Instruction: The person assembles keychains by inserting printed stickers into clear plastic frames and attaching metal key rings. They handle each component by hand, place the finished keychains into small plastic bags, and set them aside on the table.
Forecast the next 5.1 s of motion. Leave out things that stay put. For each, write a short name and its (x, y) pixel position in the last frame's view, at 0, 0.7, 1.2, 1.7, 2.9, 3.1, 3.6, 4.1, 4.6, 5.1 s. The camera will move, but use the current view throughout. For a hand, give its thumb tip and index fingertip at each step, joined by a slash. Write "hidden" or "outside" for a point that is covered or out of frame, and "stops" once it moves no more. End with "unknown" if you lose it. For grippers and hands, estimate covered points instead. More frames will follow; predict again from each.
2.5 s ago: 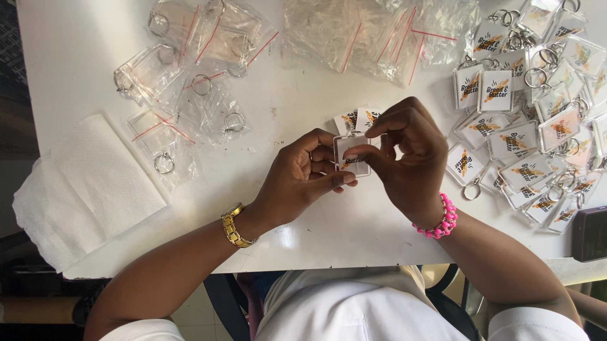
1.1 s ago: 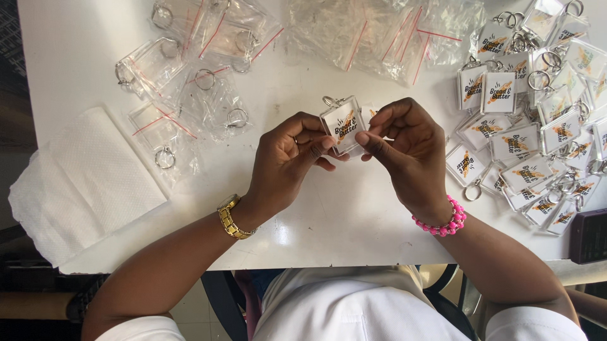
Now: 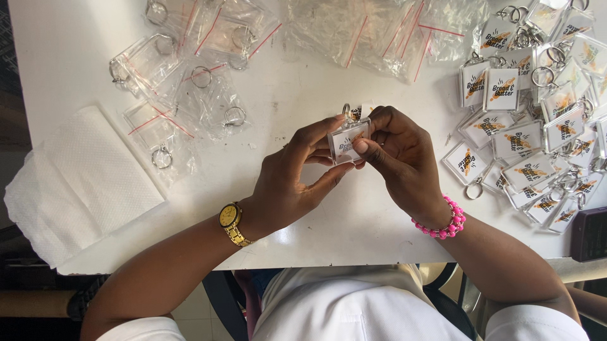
clear plastic keychain with printed insert: (349, 143) (347, 153) (352, 147) (348, 146) (342, 156) (342, 153) (349, 154) (345, 152) (343, 154) (345, 158)
left hand: (350, 172)/(337, 119) (341, 168)/(341, 139) (330, 156)/(341, 135) (326, 147)/(339, 129) (335, 157)/(335, 154) (335, 160)/(338, 149) (337, 165)/(334, 149) (331, 155)/(326, 142) (329, 155)/(327, 148) (338, 157)/(364, 119)
right hand: (357, 142)/(361, 142) (351, 157)/(369, 157) (357, 146)/(364, 139) (355, 154)/(359, 139) (352, 157)/(353, 155) (351, 157)/(349, 156) (356, 153)/(355, 158) (346, 164)/(352, 150) (336, 166)/(342, 161) (350, 165)/(337, 164)

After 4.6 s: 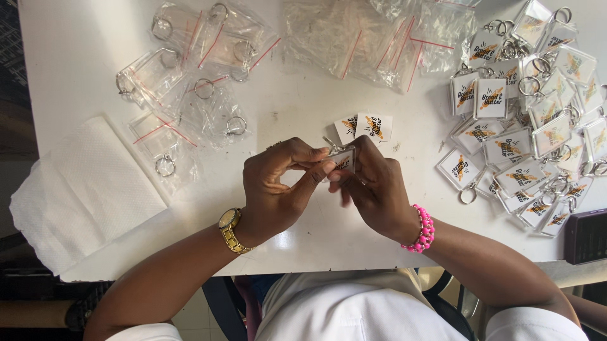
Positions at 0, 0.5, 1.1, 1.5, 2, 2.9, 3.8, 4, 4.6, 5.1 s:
clear plastic keychain with printed insert: (340, 162) (342, 165) (336, 140) (326, 135) (333, 143) (337, 149) (344, 151) (346, 159) (343, 149) (340, 156)
left hand: (327, 162)/(325, 156) (336, 165)/(360, 129) (331, 159)/(336, 110) (311, 137)/(324, 102) (313, 140)/(317, 125) (321, 148)/(327, 127) (336, 161)/(340, 128) (336, 169)/(340, 148) (331, 159)/(328, 153) (322, 159)/(321, 166)
right hand: (334, 173)/(339, 168) (348, 172)/(335, 171) (340, 161)/(339, 131) (360, 142)/(348, 138) (342, 152)/(353, 151) (340, 158)/(349, 150) (341, 157)/(351, 155) (342, 166)/(354, 165) (349, 157)/(354, 146) (337, 160)/(353, 162)

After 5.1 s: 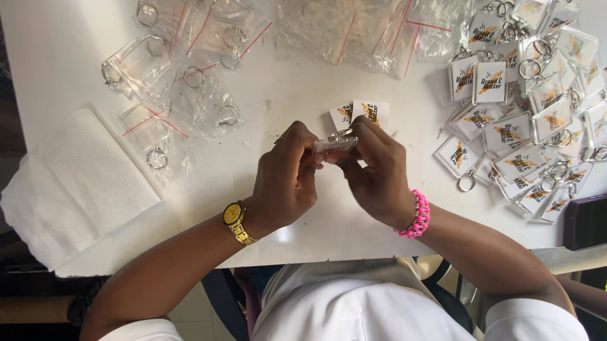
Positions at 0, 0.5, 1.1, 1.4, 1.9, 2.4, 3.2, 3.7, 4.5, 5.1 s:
clear plastic keychain with printed insert: (335, 145) (341, 138) (330, 161) (339, 146) (337, 155) (334, 157) (335, 164) (340, 210) (348, 219) (325, 187)
left hand: (316, 149)/(315, 156) (328, 144)/(331, 133) (304, 163)/(328, 164) (326, 147)/(332, 147) (332, 152)/(334, 157) (321, 157)/(327, 167) (323, 156)/(331, 157) (276, 89)/(287, 91) (286, 100)/(297, 103) (288, 98)/(298, 100)
right hand: (332, 150)/(348, 151) (343, 132)/(351, 132) (326, 154)/(339, 167) (327, 145)/(340, 143) (327, 157)/(339, 150) (329, 156)/(341, 171) (350, 159)/(356, 180) (356, 186)/(358, 200) (367, 195)/(366, 208) (354, 182)/(350, 182)

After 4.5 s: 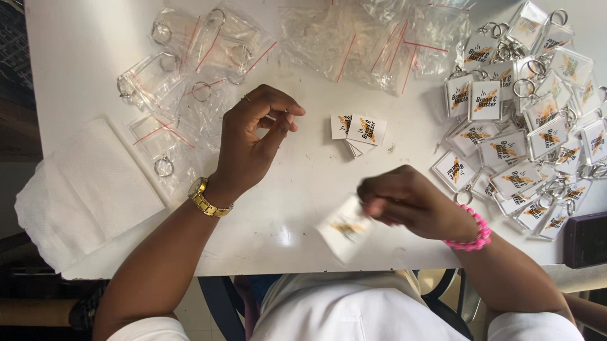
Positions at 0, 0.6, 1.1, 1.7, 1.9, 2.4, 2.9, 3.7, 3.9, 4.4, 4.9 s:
clear plastic keychain with printed insert: (346, 228) (325, 197) (332, 201) (359, 212) (332, 193) (377, 218) (354, 158) (347, 185) (335, 184) (345, 197) (341, 208)
left hand: (289, 114)/(299, 116) (291, 111)/(300, 114) (291, 111)/(300, 114) (290, 117)/(300, 119) (289, 114)/(299, 116) (291, 116)/(301, 119) (332, 174)/(340, 139) (341, 204)/(356, 166) (347, 207)/(366, 164) (337, 222)/(367, 167) (334, 243)/(367, 186)
right hand: (365, 206)/(364, 219) (353, 193)/(349, 193) (362, 182)/(356, 182) (392, 209)/(392, 213) (355, 189)/(354, 194) (397, 193)/(407, 206) (366, 159)/(379, 189) (366, 170)/(387, 197) (357, 182)/(381, 203) (365, 202)/(387, 216) (361, 211)/(381, 228)

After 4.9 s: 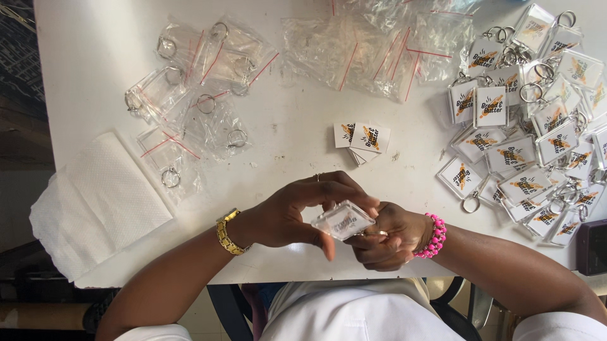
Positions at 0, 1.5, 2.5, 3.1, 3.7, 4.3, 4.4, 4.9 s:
clear plastic keychain with printed insert: (343, 221) (344, 199) (348, 196) (347, 193) (349, 187) (347, 191) (346, 194) (348, 200)
left hand: (335, 259)/(368, 200) (357, 231)/(348, 201) (354, 215)/(359, 198) (353, 211)/(357, 193) (355, 213)/(360, 189) (353, 219)/(359, 186) (354, 219)/(358, 188) (352, 220)/(354, 203)
right hand: (364, 222)/(384, 238) (335, 227)/(355, 224) (331, 221)/(363, 194) (330, 215)/(360, 189) (335, 219)/(361, 195) (330, 219)/(357, 187) (330, 219)/(357, 186) (327, 226)/(362, 193)

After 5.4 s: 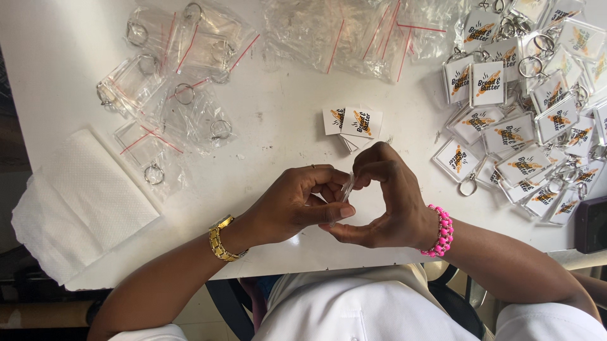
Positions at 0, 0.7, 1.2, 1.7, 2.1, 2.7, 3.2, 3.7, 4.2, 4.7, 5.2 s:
clear plastic keychain with printed insert: (346, 190) (338, 182) (343, 186) (347, 188) (342, 176) (343, 182) (342, 182) (351, 192) (339, 176) (337, 179) (331, 176)
left hand: (351, 210)/(353, 196) (346, 199)/(352, 174) (349, 210)/(354, 189) (350, 210)/(356, 189) (349, 202)/(362, 159) (345, 211)/(358, 163) (347, 209)/(360, 164) (352, 221)/(364, 185) (343, 205)/(354, 154) (337, 200)/(355, 156) (329, 175)/(343, 162)
right hand: (324, 217)/(361, 183) (325, 212)/(356, 179) (327, 210)/(355, 188) (332, 211)/(357, 184) (329, 201)/(367, 171) (333, 211)/(367, 186) (329, 213)/(378, 198) (328, 224)/(375, 195) (339, 216)/(371, 165) (365, 169)/(383, 158) (349, 196)/(337, 164)

